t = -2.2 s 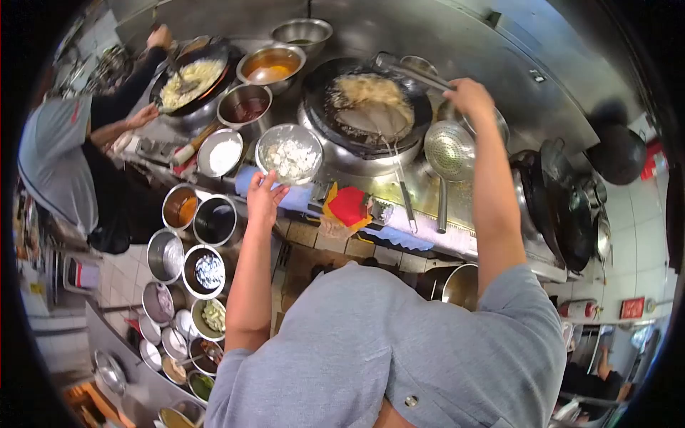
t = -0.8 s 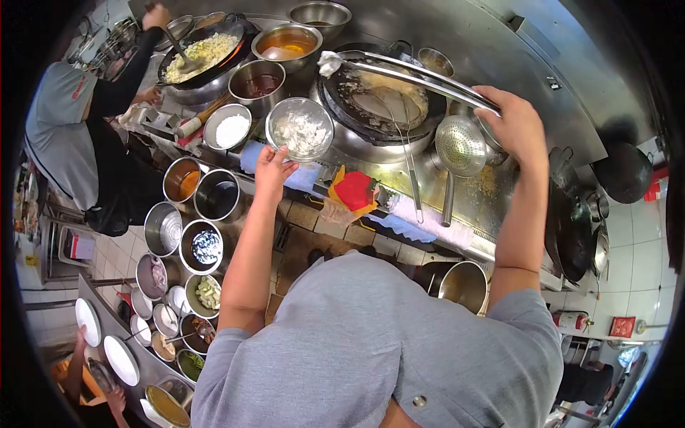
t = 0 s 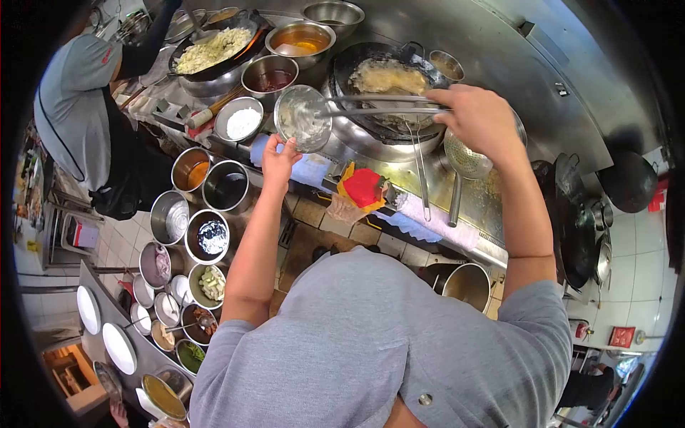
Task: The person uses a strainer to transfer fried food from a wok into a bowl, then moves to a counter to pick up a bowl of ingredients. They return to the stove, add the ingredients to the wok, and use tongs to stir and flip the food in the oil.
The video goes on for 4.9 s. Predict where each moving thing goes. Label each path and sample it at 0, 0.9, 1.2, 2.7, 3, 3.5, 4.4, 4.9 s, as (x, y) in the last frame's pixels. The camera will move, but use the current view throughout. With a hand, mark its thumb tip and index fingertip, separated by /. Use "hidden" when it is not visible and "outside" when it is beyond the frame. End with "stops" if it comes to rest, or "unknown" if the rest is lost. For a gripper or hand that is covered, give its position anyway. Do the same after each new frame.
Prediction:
small shallow steel bowl: (303, 119) (303, 121) (315, 120) (319, 113) (317, 116) (301, 196) outside hidden
long metal tongs: (385, 105) (401, 67) (393, 115) (395, 106) (437, 90) (471, 91) (374, 95) (489, 111)
pale battered pieces: (304, 122) (304, 125) (316, 120) (325, 107) (348, 74) hidden hidden hidden
left hand: (294, 139)/(288, 144) (292, 140)/(286, 146) (302, 137)/(296, 142) (304, 135)/(296, 138) (304, 136)/(298, 143) (286, 221)/(285, 228) outside (328, 371)/(329, 368)
right hand: (448, 119)/(441, 98) (463, 95)/(460, 74) (449, 131)/(442, 103) (455, 123)/(446, 99) (499, 122)/(496, 100) (490, 121)/(493, 112) (419, 136)/(411, 121) (508, 142)/(508, 135)

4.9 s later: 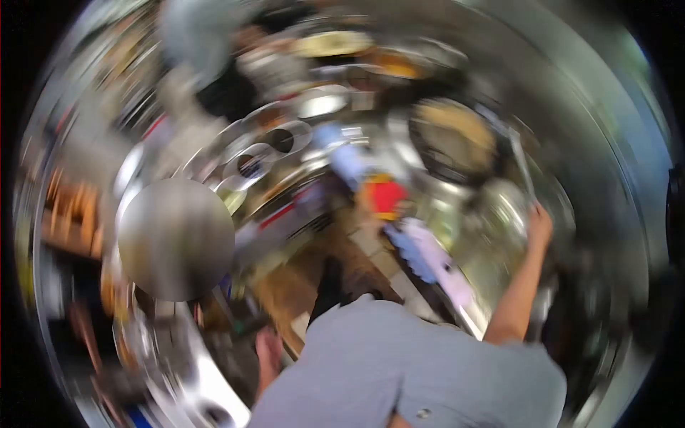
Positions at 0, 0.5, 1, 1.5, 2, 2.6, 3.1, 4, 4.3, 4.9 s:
long metal tongs: (524, 171) (553, 233) (550, 260) (464, 340) (392, 349) (407, 330) hidden hidden hidden hidden
wire mesh strainer: (447, 148) (447, 148) (447, 148) (447, 148) (447, 148) (447, 148) (447, 148) (466, 141) (475, 136) (455, 142)
beige cloth: hidden hidden hidden (369, 222) (335, 223) (367, 218) stops
left hand: (263, 330)/(267, 328) (261, 295)/(266, 298) (340, 236)/(342, 235) (368, 220)/(367, 218) (310, 228)/(315, 223) (271, 260)/(269, 257) (293, 243)/(294, 242) (288, 238)/(288, 238) (303, 236)/(306, 238) (269, 255)/(272, 257)
right hand: (533, 208)/(537, 203) (554, 244)/(553, 244) (538, 284)/(543, 281) (423, 364)/(436, 362) (364, 364)/(371, 363) (396, 335)/(397, 335) (412, 243)/(428, 236) (493, 210)/(494, 200) (530, 205)/(527, 191) (497, 213)/(494, 205)

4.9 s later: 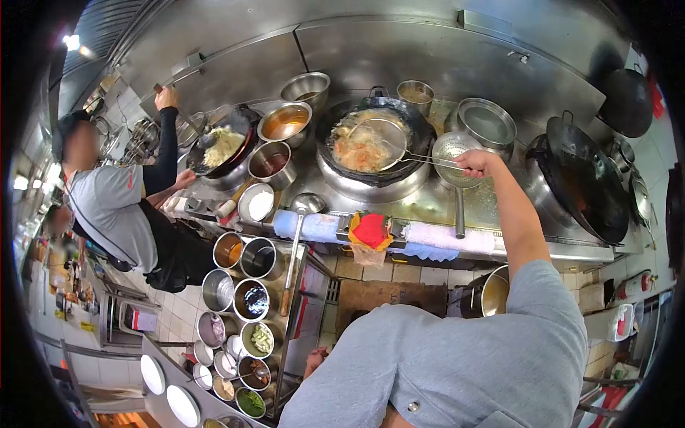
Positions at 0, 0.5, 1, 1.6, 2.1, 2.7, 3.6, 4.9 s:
wire mesh strainer: (379, 143) (376, 134) (372, 132) (371, 149) (362, 148) (357, 140) (494, 142) (397, 123)
golden-brown fried pieces: (364, 156) (367, 144) (356, 151) (358, 157) (349, 153) (347, 143) (457, 165) (457, 165)
left hand: (324, 348)/(326, 347) (315, 331)/(316, 330) (316, 336)/(317, 333) (314, 343)/(313, 340) (319, 329)/(321, 327) (321, 337)/(320, 336) (326, 305)/(327, 305) (361, 321)/(358, 319)
right hand: (458, 167)/(450, 163) (442, 179)/(436, 178) (419, 193)/(413, 188) (448, 182)/(439, 181) (426, 187)/(422, 188) (419, 190)/(414, 189) (503, 215)/(507, 212) (425, 194)/(423, 191)

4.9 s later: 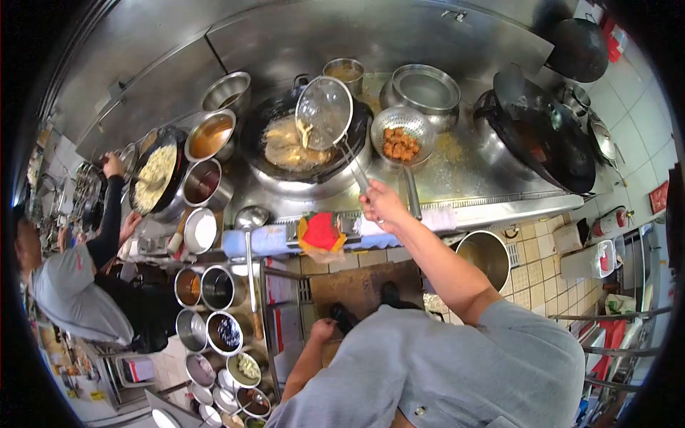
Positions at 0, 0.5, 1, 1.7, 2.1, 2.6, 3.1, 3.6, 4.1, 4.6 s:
wire mesh strainer: (324, 111) (317, 107) (385, 46) (342, 78) (307, 124) (290, 129) (290, 129) (327, 89) (288, 120) (289, 118)
pale battered pieces: (293, 144) (293, 144) (293, 144) (293, 144) (282, 144) (273, 164) (279, 173) (303, 144) stops
left hand: (336, 323)/(334, 322) (371, 255)/(368, 248) (373, 253)/(369, 250) (306, 330)/(308, 329) (299, 329)/(301, 330) (300, 348)/(304, 349) (296, 347)/(300, 347) (300, 342)/(302, 343) (303, 339)/(307, 339) (301, 345)/(304, 344)
right hand: (368, 190)/(364, 187) (398, 173)/(390, 166) (420, 115)/(416, 115) (401, 126)/(399, 121) (369, 161)/(367, 164) (378, 168)/(369, 170) (395, 174)/(385, 173) (369, 134)/(365, 135) (334, 167)/(329, 169) (376, 179)/(367, 178)

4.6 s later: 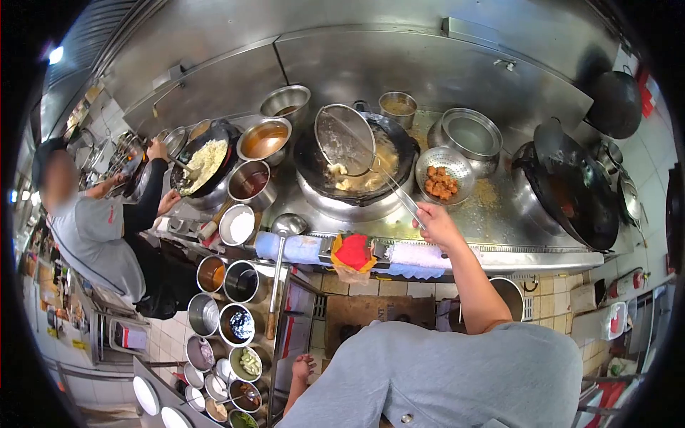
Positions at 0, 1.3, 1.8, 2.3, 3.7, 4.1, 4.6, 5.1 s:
wire mesh strainer: (345, 139) (449, 178) (445, 187) (445, 187) (351, 149) (357, 153) stops
steel ladle with wooden handle: (288, 225) (288, 225) (288, 225) (288, 225) (288, 225) (288, 225) (290, 226) (262, 173)
left hand: (308, 354)/(311, 354) (310, 350)/(313, 351) (330, 327)/(330, 327) (329, 354)/(326, 355) (356, 197)/(353, 195) (352, 203)/(348, 196) (279, 302)/(271, 290) (344, 268)/(340, 267)
right hand: (418, 210)/(410, 208) (461, 253)/(466, 240) (438, 346)/(439, 347) (442, 353)/(439, 348) (368, 211)/(371, 191) (375, 236)/(386, 215) (383, 320)/(382, 313) (392, 309)/(385, 294)

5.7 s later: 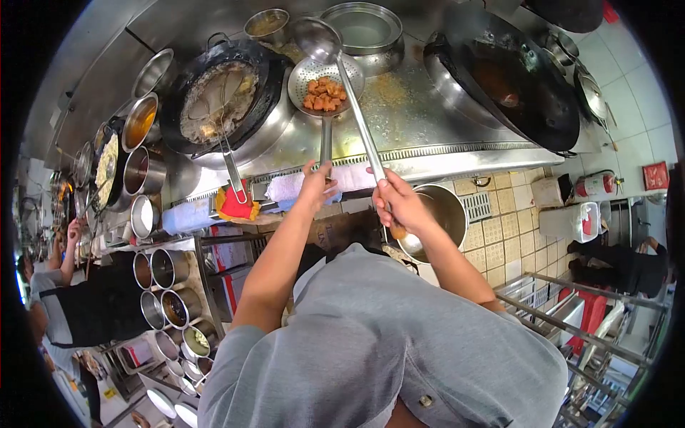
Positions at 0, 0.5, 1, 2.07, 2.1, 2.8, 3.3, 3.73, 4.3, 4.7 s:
steel ladle with wooden handle: (317, 40) (320, 78) (321, 86) (310, 70) (310, 71) (317, 76) (317, 84) (308, 69) (318, 56) (312, 64)
left hand: (329, 164)/(322, 166) (325, 159)/(331, 166) (322, 160)/(326, 168) (321, 163)/(325, 171) (320, 162)/(324, 170) (313, 163)/(317, 170) (313, 162)/(317, 169) (316, 162)/(324, 169) stops
right hand: (382, 183)/(370, 175) (372, 172)/(369, 170) (367, 176)/(364, 174) (376, 170)/(377, 162) (376, 171)/(377, 164) (383, 171)/(385, 160) (383, 172)/(384, 161) (363, 169)/(362, 163) (366, 154)/(365, 146) (370, 161)/(370, 151)

